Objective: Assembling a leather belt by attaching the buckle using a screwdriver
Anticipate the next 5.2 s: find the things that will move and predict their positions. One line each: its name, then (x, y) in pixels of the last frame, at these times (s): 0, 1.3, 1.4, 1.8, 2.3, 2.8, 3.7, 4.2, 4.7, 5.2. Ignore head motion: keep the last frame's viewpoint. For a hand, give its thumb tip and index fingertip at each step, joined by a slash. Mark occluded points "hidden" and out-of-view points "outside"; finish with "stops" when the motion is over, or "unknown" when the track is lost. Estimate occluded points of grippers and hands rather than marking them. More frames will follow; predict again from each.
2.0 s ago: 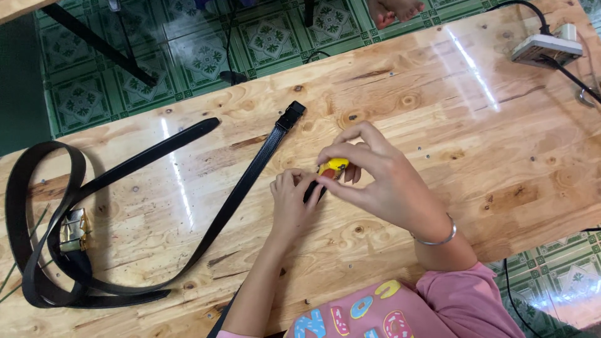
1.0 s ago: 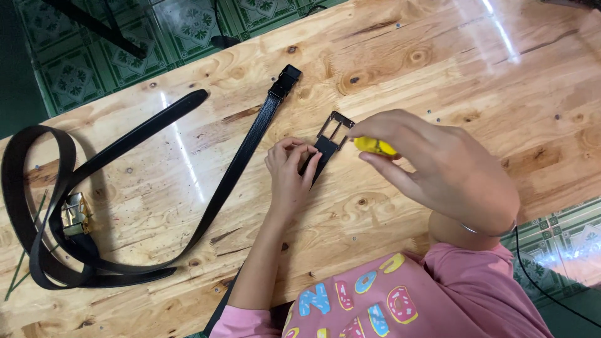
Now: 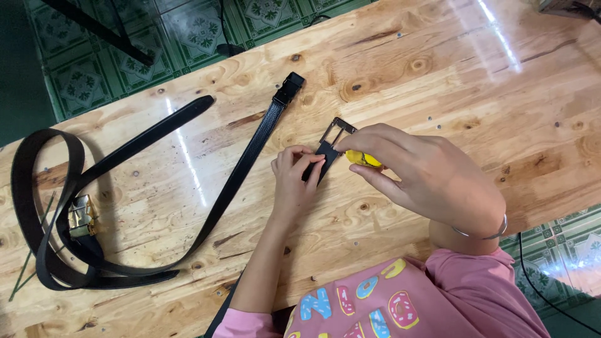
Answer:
yellow and red screwdriver: (362, 159) (366, 158) (365, 157) (364, 157) (361, 158) (348, 159) (345, 144) stops
right hand: (359, 166)/(339, 145) (361, 168)/(346, 144) (362, 167)/(346, 142) (361, 165)/(343, 143) (361, 170)/(345, 146) (346, 170)/(333, 151) (345, 156)/(337, 137) stops

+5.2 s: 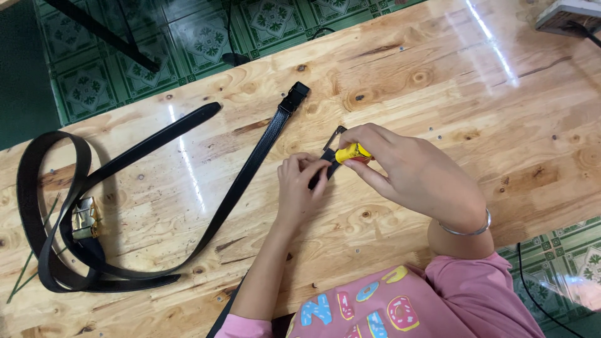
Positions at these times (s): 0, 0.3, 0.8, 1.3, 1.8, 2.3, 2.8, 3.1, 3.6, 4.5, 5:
yellow and red screwdriver: (351, 153) (349, 163) (350, 166) (357, 170) (356, 158) (351, 156) (352, 155) (352, 156) (336, 172) (345, 142) (340, 144)
left hand: (326, 172)/(329, 161) (329, 171)/(329, 162) (321, 176)/(332, 164) (312, 166)/(313, 148) (331, 170)/(321, 159) (335, 172)/(320, 158) stops
right hand: (350, 165)/(344, 147) (344, 174)/(338, 158) (343, 179)/(334, 162) (349, 185)/(338, 165) (352, 171)/(348, 148) (347, 170)/(342, 147) (348, 169)/(345, 146) (348, 171)/(342, 146) (332, 186)/(314, 168) (340, 151)/(328, 131) (346, 149)/(323, 111)

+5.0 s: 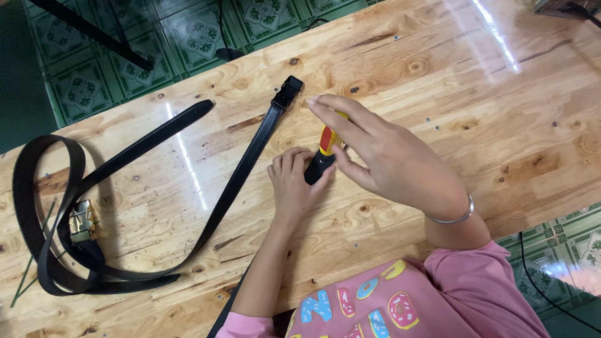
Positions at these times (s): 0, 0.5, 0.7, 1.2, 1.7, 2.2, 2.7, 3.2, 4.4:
yellow and red screwdriver: (330, 139) (327, 156) (329, 145) (326, 156) (326, 161) (328, 155) (328, 155) (329, 153) (325, 159)
left hand: (332, 168)/(313, 154) (329, 169)/(313, 152) (330, 169)/(313, 153) (338, 172)/(314, 156) (342, 177)/(309, 155) (340, 174)/(310, 155) (332, 168)/(313, 153) stops
right hand: (336, 144)/(310, 106) (328, 168)/(303, 146) (328, 161)/(310, 120) (337, 172)/(307, 138) (328, 175)/(299, 149) (325, 164)/(313, 146) (330, 170)/(305, 142) (347, 164)/(315, 129) (328, 174)/(296, 132)

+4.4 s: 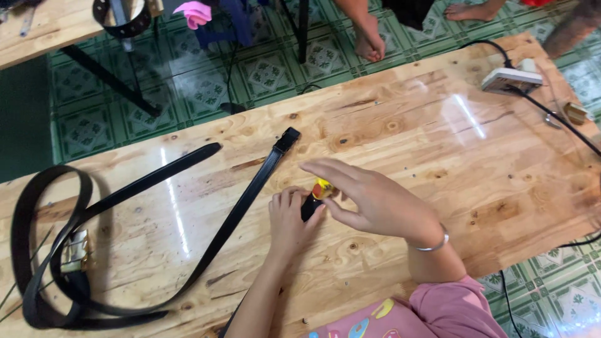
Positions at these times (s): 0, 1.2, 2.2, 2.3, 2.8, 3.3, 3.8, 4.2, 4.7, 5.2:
yellow and red screwdriver: (322, 189) (330, 184) (334, 176) (333, 179) (331, 188) (335, 184) (333, 189) (333, 188) (337, 183) (345, 215)
right hand: (324, 202)/(299, 166) (317, 198)/(308, 157) (323, 184)/(327, 150) (338, 193)/(325, 145) (325, 208)/(324, 156) (337, 195)/(330, 147) (342, 200)/(318, 165) (327, 205)/(327, 178) (330, 185)/(333, 168) (346, 226)/(326, 206)

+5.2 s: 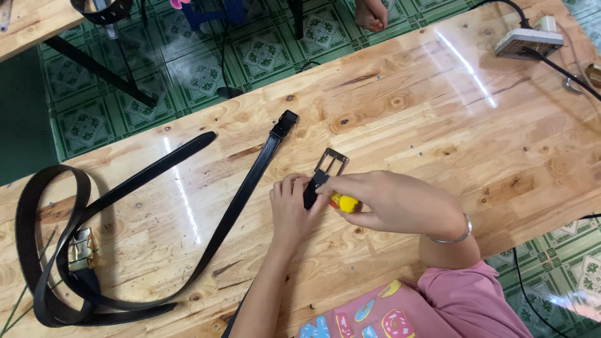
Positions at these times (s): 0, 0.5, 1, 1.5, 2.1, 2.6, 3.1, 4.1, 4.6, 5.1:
yellow and red screwdriver: (346, 203) (337, 169) (326, 185) (329, 168) (342, 178) (349, 189) (351, 185) (345, 188) (336, 184) (334, 173)
right hand: (348, 215)/(325, 195) (328, 172)/(329, 158) (313, 199)/(306, 186) (327, 181)/(306, 149) (325, 179)/(337, 174) (339, 199)/(336, 190) (341, 194)/(339, 181) (330, 196)/(322, 182) (329, 200)/(324, 182) (324, 189)/(326, 172)

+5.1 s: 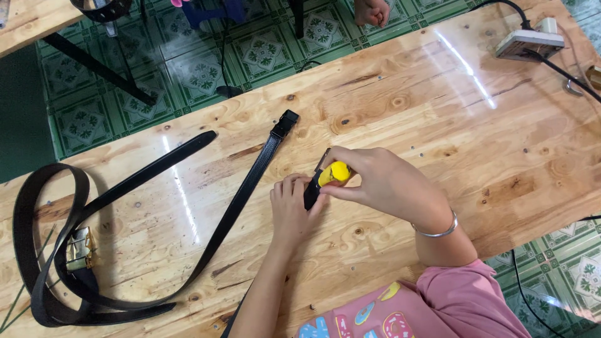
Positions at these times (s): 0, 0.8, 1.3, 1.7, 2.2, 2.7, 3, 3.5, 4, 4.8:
yellow and red screwdriver: (335, 174) (337, 176) (342, 176) (343, 177) (339, 173) (331, 176) (335, 163) (327, 171) (325, 165) (338, 169)
right hand: (326, 190)/(328, 172) (332, 191)/(328, 170) (335, 191)/(336, 167) (334, 190)/(334, 167) (335, 188)/(329, 156) (333, 187)/(311, 157) (346, 173)/(318, 127) (332, 186)/(304, 141) (341, 180)/(307, 131) (335, 177)/(326, 150)

